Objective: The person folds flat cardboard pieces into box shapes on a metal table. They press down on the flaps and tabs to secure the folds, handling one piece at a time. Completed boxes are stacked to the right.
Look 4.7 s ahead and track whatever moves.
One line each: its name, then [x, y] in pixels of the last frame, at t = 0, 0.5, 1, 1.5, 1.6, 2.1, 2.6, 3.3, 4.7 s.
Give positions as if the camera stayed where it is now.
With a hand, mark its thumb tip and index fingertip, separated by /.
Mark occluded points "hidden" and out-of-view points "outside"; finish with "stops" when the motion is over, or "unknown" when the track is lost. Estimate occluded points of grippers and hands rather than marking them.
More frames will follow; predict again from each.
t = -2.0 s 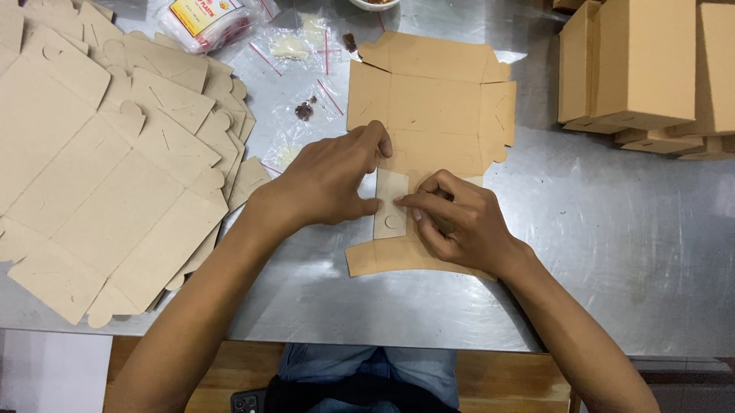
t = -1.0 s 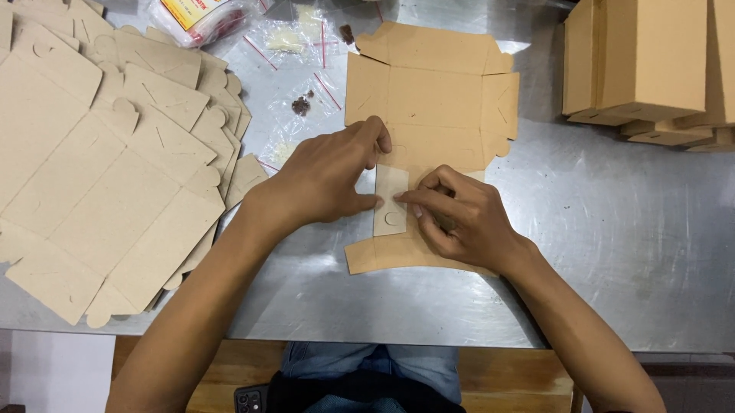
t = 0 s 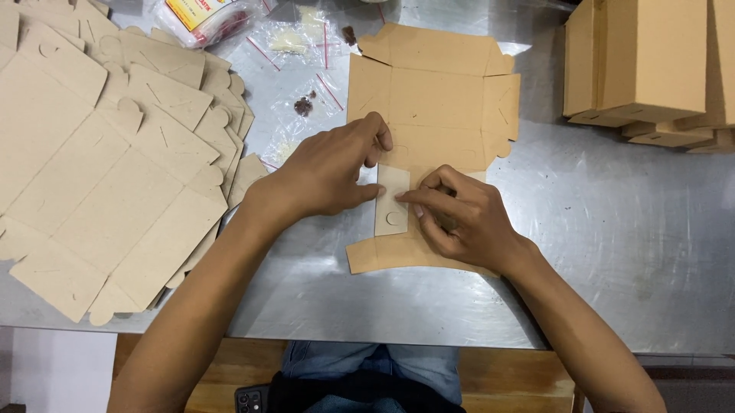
left hand: [370, 192]/[381, 150] [371, 169]/[381, 146] [372, 188]/[382, 143] [367, 220]/[384, 153] [370, 226]/[386, 153] [371, 195]/[382, 153] [369, 161]/[379, 136] [371, 212]/[385, 155] [366, 200]/[381, 176]
right hand: [420, 204]/[406, 203] [421, 205]/[407, 203] [421, 204]/[406, 202] [421, 204]/[406, 202] [420, 204]/[405, 202] [420, 205]/[407, 204] [423, 206]/[408, 203] [425, 207]/[410, 203] [516, 200]/[506, 203]

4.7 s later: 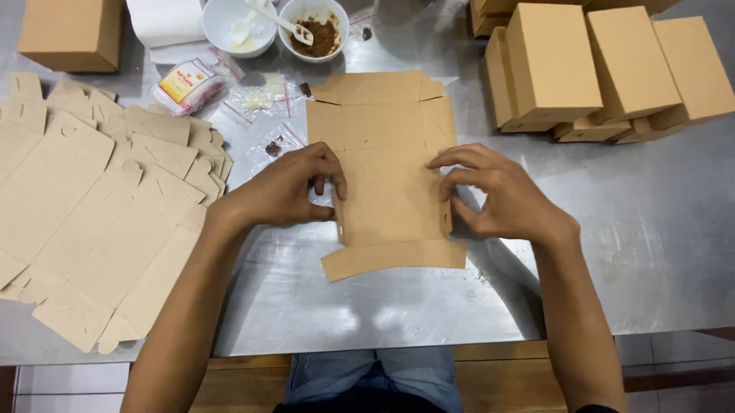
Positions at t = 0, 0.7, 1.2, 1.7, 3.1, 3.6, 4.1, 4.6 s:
die-cut brown cardboard box blank: [388, 174] [407, 129] [390, 170] [366, 182] [374, 192] [371, 188] [369, 187] [367, 180]
left hand: [330, 217]/[341, 195] [319, 135]/[304, 107] [319, 124]/[317, 96] [307, 137]/[296, 97] [389, 203]/[395, 160] [402, 218]/[408, 191] [411, 229]/[405, 192] [411, 226]/[404, 182]
right hand: [456, 199]/[446, 203] [487, 159]/[496, 135] [469, 143]/[463, 133] [452, 157]/[442, 146] [455, 198]/[437, 169] [432, 201]/[427, 178] [412, 195]/[443, 136] [413, 192]/[441, 134]

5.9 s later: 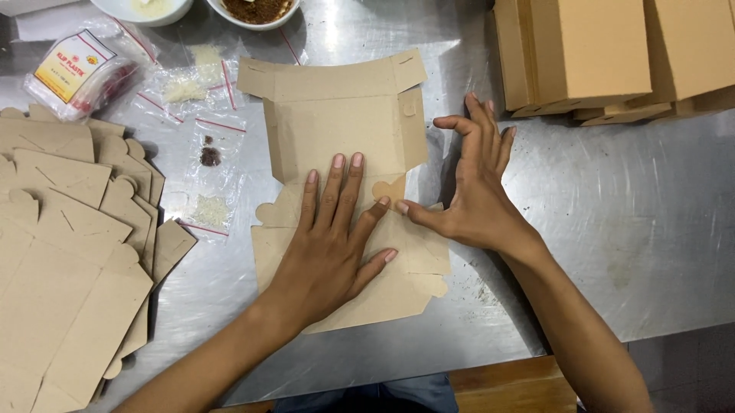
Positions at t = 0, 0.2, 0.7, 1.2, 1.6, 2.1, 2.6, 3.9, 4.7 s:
right hand: [400, 208]/[437, 127] [399, 213]/[434, 127] [393, 203]/[435, 126] [402, 179]/[439, 128] [402, 180]/[438, 126] [395, 208]/[436, 126] [393, 208]/[436, 126] [398, 189]/[435, 122] [396, 204]/[443, 112]

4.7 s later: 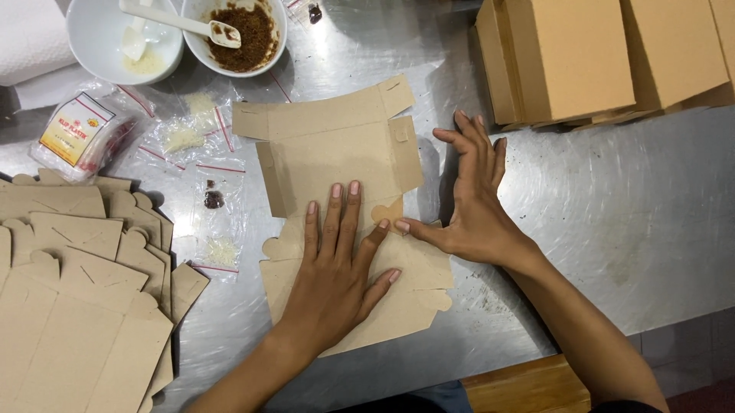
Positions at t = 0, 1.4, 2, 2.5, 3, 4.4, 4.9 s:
die-cut brown cardboard box blank: [346, 216] [345, 225] [348, 228] [347, 224] [346, 222] [342, 230] [343, 230]
left hand: [401, 269]/[391, 213] [281, 270]/[281, 243] [292, 242]/[295, 234] [299, 229]/[260, 221] [297, 229]/[260, 219] [286, 248]/[265, 214] [286, 251]/[262, 212]
right hand: [396, 227]/[434, 134] [394, 222]/[432, 140] [393, 218]/[430, 142] [391, 218]/[426, 144] [392, 218]/[425, 143] [326, 270]/[307, 252] [326, 272]/[304, 254]

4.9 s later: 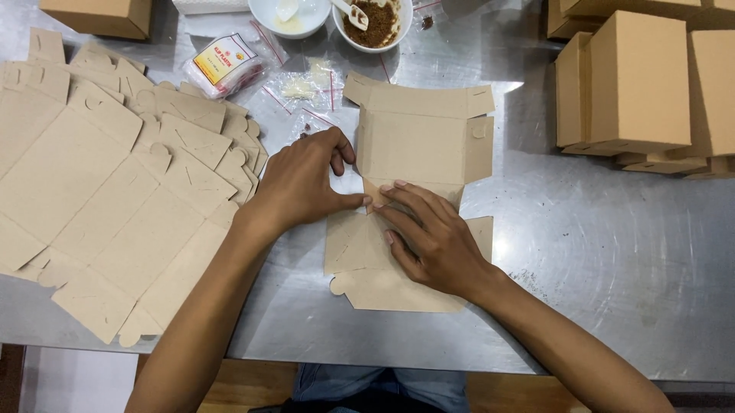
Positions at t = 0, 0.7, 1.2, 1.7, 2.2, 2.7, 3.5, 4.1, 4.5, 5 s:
left hand: [359, 202]/[348, 164] [356, 180]/[347, 162] [360, 203]/[349, 164] [362, 197]/[349, 162] [362, 195]/[350, 164] [361, 193]/[349, 164] [359, 192]/[351, 163] [359, 193]/[350, 161] [361, 211]/[351, 157] [358, 191]/[350, 153]

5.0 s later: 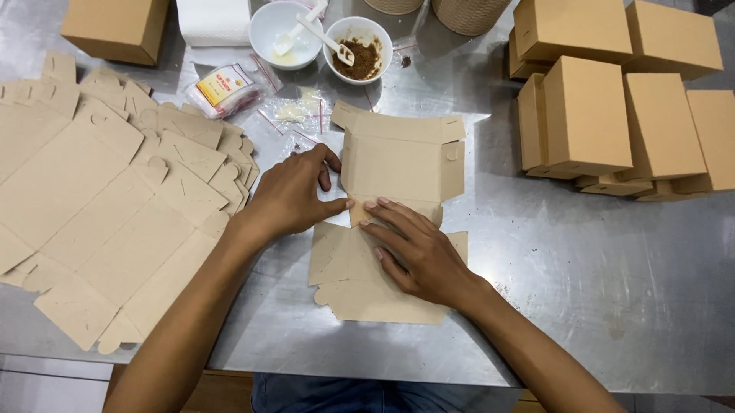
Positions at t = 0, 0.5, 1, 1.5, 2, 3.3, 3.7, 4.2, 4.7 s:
die-cut brown cardboard box blank: [395, 213] [394, 214] [395, 214] [394, 213] [395, 213] [393, 216] [396, 219] [401, 225] [419, 261]
left hand: [342, 205]/[335, 170] [341, 204]/[334, 170] [344, 217]/[336, 170] [342, 202]/[334, 167] [342, 197]/[335, 168] [341, 211]/[334, 164] [334, 215]/[373, 183] [344, 224]/[352, 219] [351, 217]/[346, 206]
right hand: [378, 249]/[362, 228] [378, 249]/[362, 229] [378, 249]/[360, 228] [377, 249]/[361, 229] [378, 249]/[360, 228] [398, 241]/[380, 224] [464, 211]/[437, 198] [457, 222]/[451, 223] [492, 221]/[493, 216]

